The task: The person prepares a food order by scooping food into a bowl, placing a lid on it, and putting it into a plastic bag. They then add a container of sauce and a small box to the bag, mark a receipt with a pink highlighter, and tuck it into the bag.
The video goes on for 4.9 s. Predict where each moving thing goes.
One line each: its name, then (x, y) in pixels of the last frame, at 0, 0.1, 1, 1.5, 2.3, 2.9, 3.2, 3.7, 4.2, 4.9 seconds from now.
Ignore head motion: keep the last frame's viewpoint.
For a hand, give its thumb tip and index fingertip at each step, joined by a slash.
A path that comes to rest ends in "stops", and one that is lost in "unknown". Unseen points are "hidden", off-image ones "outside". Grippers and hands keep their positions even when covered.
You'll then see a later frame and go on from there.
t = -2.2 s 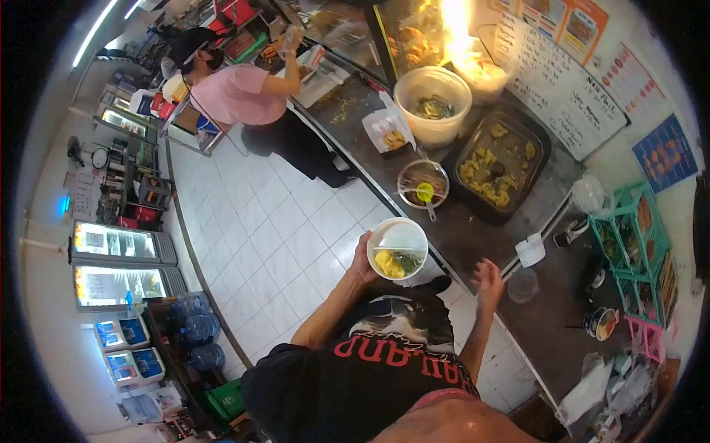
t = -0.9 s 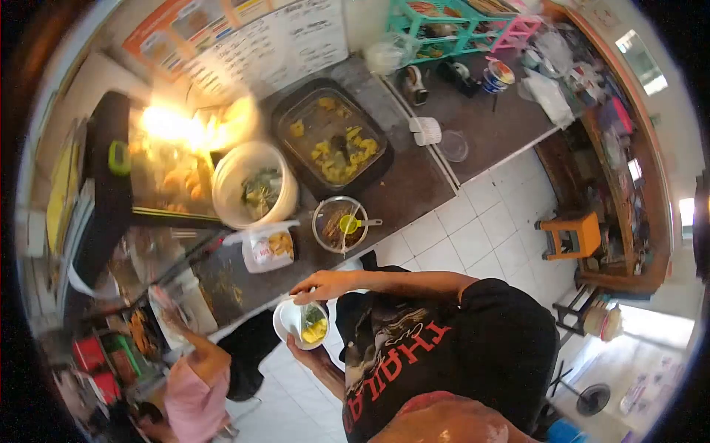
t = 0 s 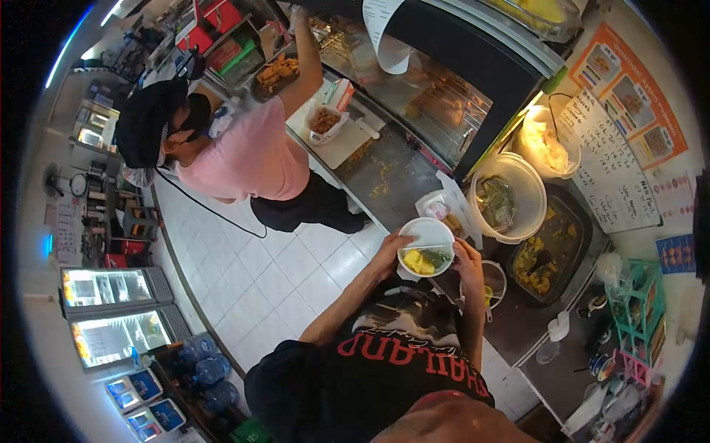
white divided food bowl: (426, 247) (420, 244) (420, 246) (399, 214) (399, 216) (395, 211) stops
round metal pot of brown food: (488, 285) (488, 285) (488, 285) (488, 285) (480, 284) (475, 278) (444, 231) (412, 175) stops
lime green measuring scoop: (487, 293) (487, 293) (487, 293) (484, 294) (480, 293) (476, 289) (447, 242) (413, 185) (411, 182) (407, 182)
open orange and green box of fried chicken bites: (327, 116) (327, 116) (327, 116) (327, 116) (327, 116) (327, 116) (327, 116) (369, 151) (357, 159) (361, 161)
left hand: (413, 239)/(418, 232) (406, 237)/(412, 229) (405, 238)/(412, 234) (378, 213)/(389, 209) (384, 217)/(388, 213) (381, 209)/(381, 206) (372, 205)/(372, 204) (361, 182)/(362, 183) (346, 192)/(349, 194) (350, 205)/(350, 203)
right hand: (456, 245)/(449, 239) (450, 240)/(444, 234) (455, 246)/(445, 240) (492, 307)/(494, 310) (488, 304)/(491, 304) (485, 303)/(487, 300) (462, 252)/(462, 246) (421, 195)/(424, 195) (419, 187)/(422, 189) (419, 193)/(424, 195)

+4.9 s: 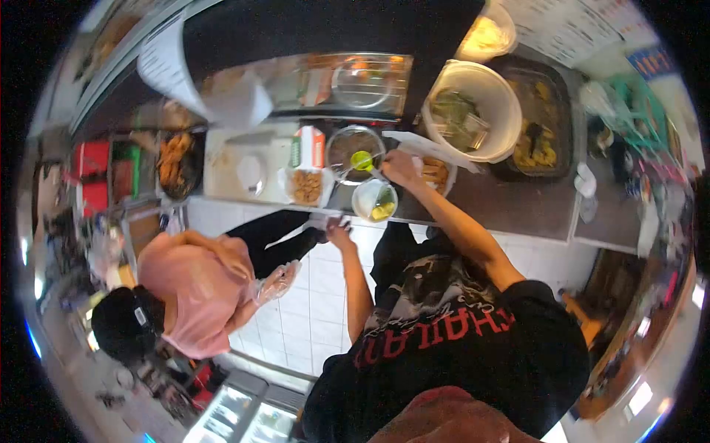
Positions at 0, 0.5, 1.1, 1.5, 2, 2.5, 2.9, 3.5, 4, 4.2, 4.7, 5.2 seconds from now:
white divided food bowl: (375, 200) (375, 200) (375, 201) (349, 221) (236, 173) stops
lime green measuring scoop: (362, 161) (359, 163) (357, 160) (359, 159) (357, 160) (351, 166) (347, 166) (344, 172) stops
left hand: (331, 221)/(330, 216) (323, 249)/(325, 244) (358, 205)/(358, 209) (334, 232)/(339, 233) (241, 187)/(246, 184) (237, 186)/(243, 184) (315, 213)/(322, 209) (261, 203)/(259, 205) (254, 192)/(252, 198) (255, 192)/(251, 199) (301, 218)/(300, 216) (351, 186)/(348, 182)
right hand: (382, 166)/(388, 163) (379, 174)/(386, 171) (381, 169)/(390, 170) (381, 168)/(391, 167) (379, 171)/(389, 171) (374, 174)/(379, 173) (372, 181)/(368, 175) (373, 173)/(370, 171) (373, 174)/(367, 171) (371, 177)/(366, 173) (373, 178)/(368, 172) (373, 175)/(372, 173)

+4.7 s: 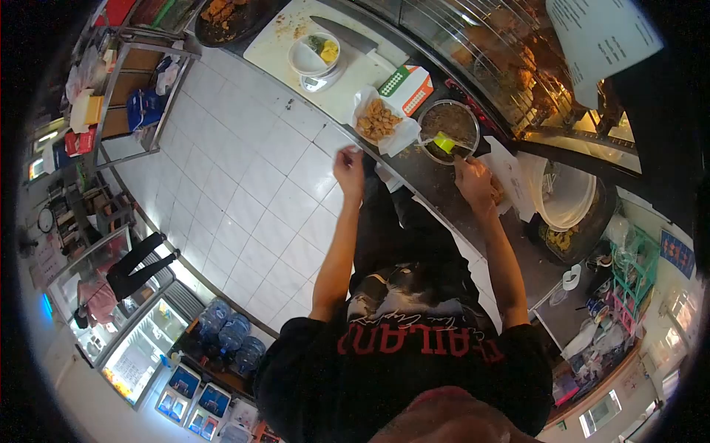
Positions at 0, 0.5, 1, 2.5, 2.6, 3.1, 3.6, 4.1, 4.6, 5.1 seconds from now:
lime green measuring scoop: (444, 142) (442, 142) (441, 143) (440, 141) (447, 136) (441, 139) (446, 146) (442, 143) (440, 144) (454, 152)
left hand: (356, 151)/(356, 147) (426, 155)/(421, 148) (428, 155)/(424, 146) (430, 149)/(427, 138) (429, 149)/(426, 136) (434, 148)/(431, 136) (428, 147)/(426, 135) (429, 148)/(426, 136) stops
right hand: (458, 166)/(458, 158) (463, 165)/(462, 163) (466, 165)/(465, 162) (468, 149)/(466, 151) (471, 150)/(472, 146) (463, 150)/(461, 155) (472, 160)/(466, 162) (462, 160)/(463, 158) (467, 159)/(461, 161) (483, 173)/(476, 173)

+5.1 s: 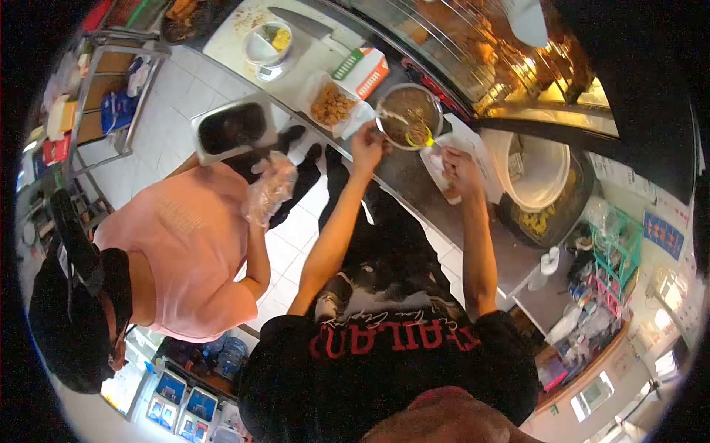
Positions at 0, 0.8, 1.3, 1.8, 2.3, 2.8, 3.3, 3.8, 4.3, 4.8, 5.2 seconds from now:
white divided food bowl: (267, 44) (267, 44) (267, 44) (267, 44) (267, 44) (267, 44) (267, 44) (267, 45) (275, 40) (443, 156) (511, 284)
lime green measuring scoop: (417, 135) (264, 38) (265, 44) (272, 28) (407, 104) (400, 135) (396, 128) (405, 127) stops
left hand: (381, 133)/(380, 123) (307, 226)/(307, 222) (292, 247)/(295, 246) (293, 254)/(296, 252) (290, 254)/(292, 251) (297, 247)/(298, 242) (299, 249)/(301, 246) (297, 260)/(294, 253) (280, 228)/(281, 225) (318, 169)/(315, 156) (322, 173)/(331, 168)
right hand: (443, 152)/(436, 153) (273, 39)/(274, 39) (270, 49)/(273, 50) (299, 24)/(294, 28) (446, 125)/(437, 127) (421, 152)/(423, 153) (396, 86)/(408, 79) (282, 49)/(279, 51) (291, 44)/(289, 42) (470, 182)/(467, 167) (510, 293)/(509, 289)

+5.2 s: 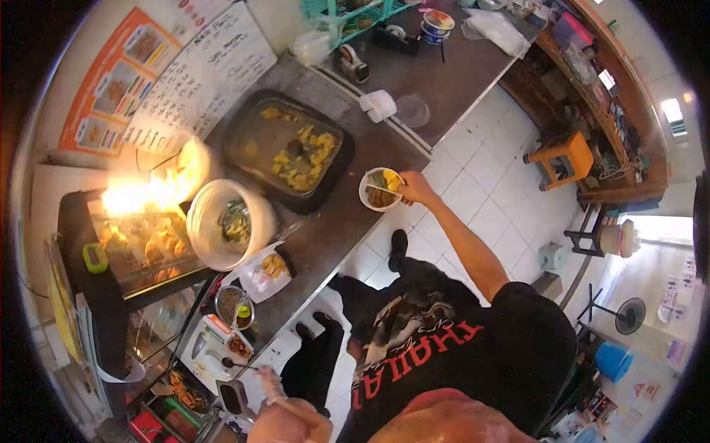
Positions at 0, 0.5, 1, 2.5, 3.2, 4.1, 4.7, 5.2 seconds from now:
white divided food bowl: (382, 189) (379, 144) (404, 125) (419, 113) stops
clear round plastic lid: (412, 111) (409, 110) (427, 111) (438, 107) stops
long printed paper receipt: (377, 105) (377, 105) (377, 105) (407, 26) (409, 25) (412, 22) (411, 36) (406, 66)
left hand: (278, 361)/(276, 355) (364, 185)/(364, 184) (399, 142)/(392, 141) outside outside (402, 1)/outside (394, 27)/(389, 24) (427, 70)/(422, 65)
right hand: (395, 188)/(393, 186) (416, 118)/(412, 99) (442, 105)/(438, 102) (451, 22)/(438, 16) (450, 26)/(439, 22) (446, 24)/(437, 22) (439, 34)/(434, 33) (431, 68)/(431, 67)

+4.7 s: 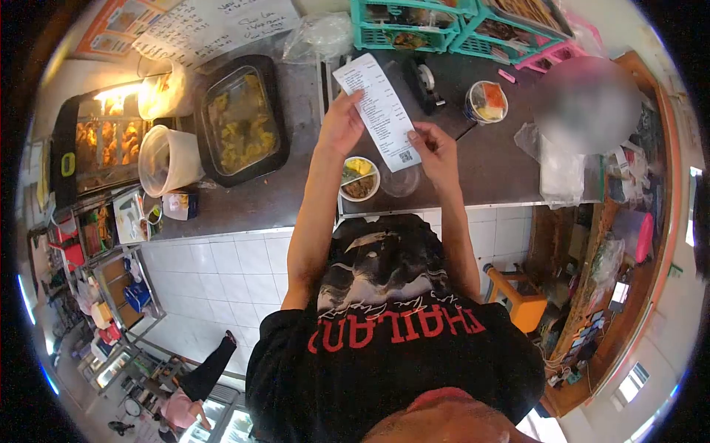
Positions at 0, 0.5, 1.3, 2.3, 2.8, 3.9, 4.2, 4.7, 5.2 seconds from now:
clear round plastic lid: (399, 179) (399, 179) (399, 179) (399, 175) (413, 164) (397, 166) (359, 177) stops
long printed paper receipt: (377, 113) (402, 121) (408, 119) stops
black pen: (466, 131) (466, 131) (440, 141) (451, 120) stops
left hand: (356, 92)/(363, 82) (402, 148)/(404, 138) (417, 147)/(409, 139) (423, 183)/(420, 174) (339, 220)/(342, 219) (329, 206)/(331, 203) (331, 186)/(330, 182) (337, 186)/(332, 181) (340, 184)/(336, 182)
right hand: (410, 135)/(411, 127) (428, 142)/(431, 140) (432, 141)/(434, 139) (432, 159)/(440, 149) (411, 182)/(412, 166) (412, 156)/(411, 149) (369, 163)/(372, 158) (370, 165)/(368, 155) (373, 176)/(371, 157)

